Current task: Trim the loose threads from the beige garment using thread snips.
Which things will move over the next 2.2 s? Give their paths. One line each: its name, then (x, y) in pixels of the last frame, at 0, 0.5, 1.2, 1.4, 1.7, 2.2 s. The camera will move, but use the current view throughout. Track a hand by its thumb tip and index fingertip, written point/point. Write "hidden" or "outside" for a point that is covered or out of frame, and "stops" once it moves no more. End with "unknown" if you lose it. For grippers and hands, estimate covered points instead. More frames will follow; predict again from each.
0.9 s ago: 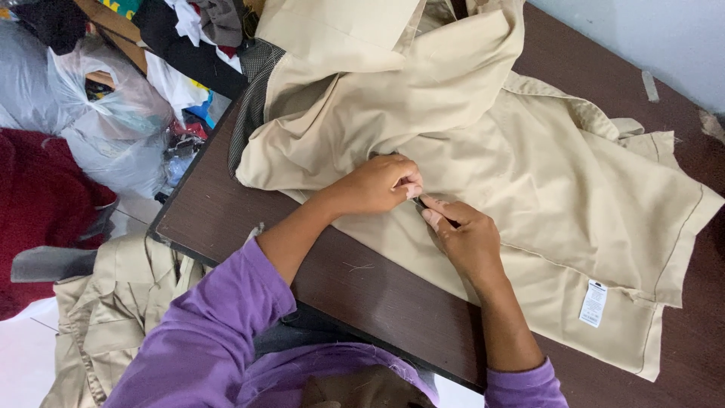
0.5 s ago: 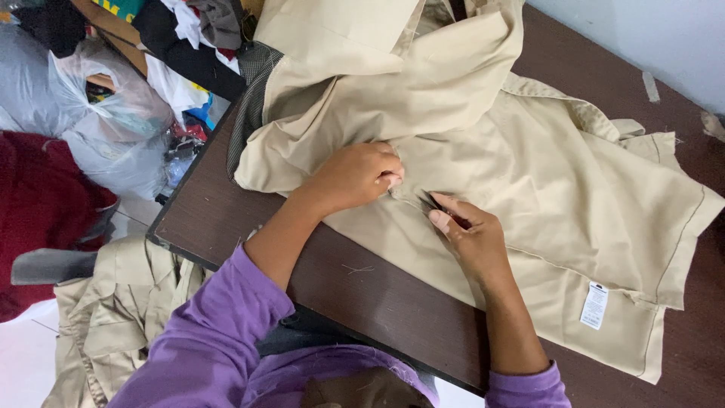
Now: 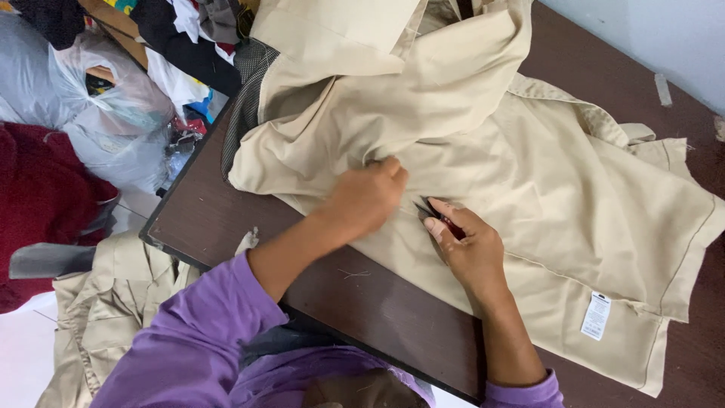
black thread snips: (438, 218) (440, 221) hidden hidden hidden (557, 231)
left hand: (393, 186)/(390, 188) (375, 227)/(361, 253) (402, 169)/(417, 169) (409, 174)/(423, 175) (409, 176)/(423, 173) (438, 213)/(442, 210)
right hand: (423, 219)/(431, 198) (424, 222)/(428, 200) (352, 318)/(327, 310) (354, 339)/(330, 324) (392, 345)/(366, 327) (532, 221)/(518, 222)

